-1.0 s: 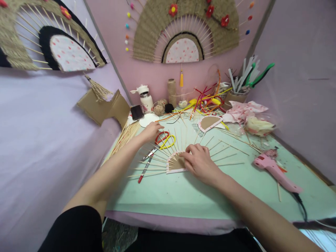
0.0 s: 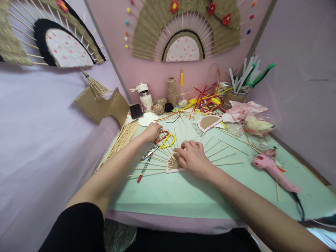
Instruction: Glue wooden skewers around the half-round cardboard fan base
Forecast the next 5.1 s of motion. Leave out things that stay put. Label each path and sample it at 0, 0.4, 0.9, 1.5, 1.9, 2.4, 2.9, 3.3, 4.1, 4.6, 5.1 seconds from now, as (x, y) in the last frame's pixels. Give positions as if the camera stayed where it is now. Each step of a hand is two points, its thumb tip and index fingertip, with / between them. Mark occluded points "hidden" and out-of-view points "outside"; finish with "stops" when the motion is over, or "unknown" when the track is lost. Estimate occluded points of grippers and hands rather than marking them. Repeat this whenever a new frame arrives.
right hand: (179, 154)/(175, 153) (176, 153)/(174, 153) (175, 153)/(174, 155) (175, 153)/(174, 155) (176, 153)/(174, 155) (175, 153)/(173, 153) (183, 153)/(176, 153) (181, 154)/(174, 154) (179, 154)/(174, 155) (179, 154)/(174, 155) (185, 143)/(184, 145)

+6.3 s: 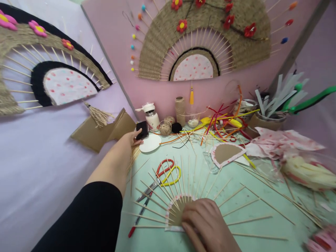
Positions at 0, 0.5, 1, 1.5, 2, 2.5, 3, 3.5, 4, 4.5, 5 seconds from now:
right hand: (186, 221)/(184, 225) (187, 220)/(185, 221) (187, 221)/(184, 223) (187, 214)/(194, 224) (185, 213)/(187, 212) (191, 206)/(183, 199) (188, 206)/(180, 199) (185, 207)/(177, 197) (186, 205)/(177, 198) stops

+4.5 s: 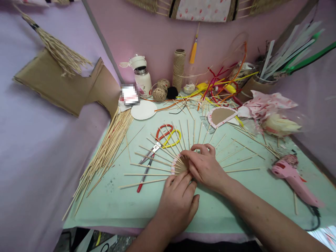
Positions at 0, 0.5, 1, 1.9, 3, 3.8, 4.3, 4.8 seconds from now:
right hand: (191, 160)/(181, 156) (191, 160)/(182, 156) (190, 161)/(182, 157) (198, 153)/(193, 147) (189, 155)/(182, 152) stops

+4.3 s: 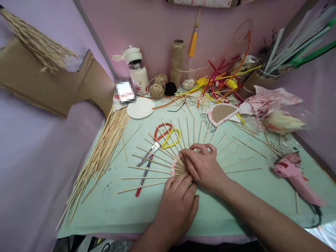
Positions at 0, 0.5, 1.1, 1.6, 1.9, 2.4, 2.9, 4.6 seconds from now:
left hand: (197, 194)/(200, 185) (197, 194)/(200, 186) (197, 196)/(200, 187) (157, 156)/(163, 148) (162, 127)/(168, 128) (162, 124)/(167, 124) (160, 124)/(167, 124) (164, 134)/(167, 137)
right hand: (187, 157)/(181, 154) (188, 157)/(180, 155) (194, 155)/(186, 151) (194, 162)/(190, 161) (192, 164)/(187, 163) (191, 165)/(186, 164) (192, 163)/(185, 161) (284, 173)/(294, 175)

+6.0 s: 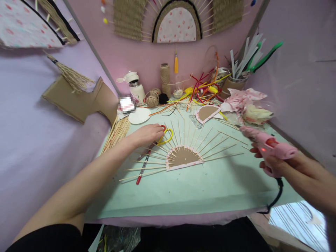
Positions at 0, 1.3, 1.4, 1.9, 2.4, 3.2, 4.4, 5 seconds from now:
pink hot glue gun: hidden (183, 152) (183, 152) (184, 153) (185, 153) (203, 154) (277, 137) (275, 137)
left hand: (160, 135)/(160, 139) (147, 127)/(148, 129) (147, 128)/(148, 129) (148, 128)/(149, 130) (149, 128)/(149, 130) (150, 131)/(151, 132) (158, 137)/(157, 138) (159, 137)/(157, 140)

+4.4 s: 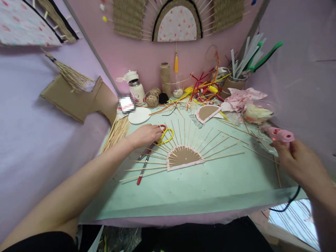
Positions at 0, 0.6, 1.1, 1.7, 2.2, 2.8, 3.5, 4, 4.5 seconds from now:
pink hot glue gun: (277, 136) (275, 137) (268, 139) (260, 143) stops
left hand: (158, 136)/(157, 138) (159, 137)/(157, 139) (159, 137)/(157, 139) (158, 138)/(157, 139) (151, 132)/(153, 133) (150, 130)/(153, 130) (150, 127)/(152, 128) stops
right hand: (274, 141)/(273, 144) (271, 142)/(272, 144) (265, 141)/(270, 136) (252, 138)/(263, 132) (198, 153)/(193, 148) (169, 150)/(169, 151) (169, 151)/(170, 154) (168, 151)/(168, 153) (178, 145)/(174, 144)

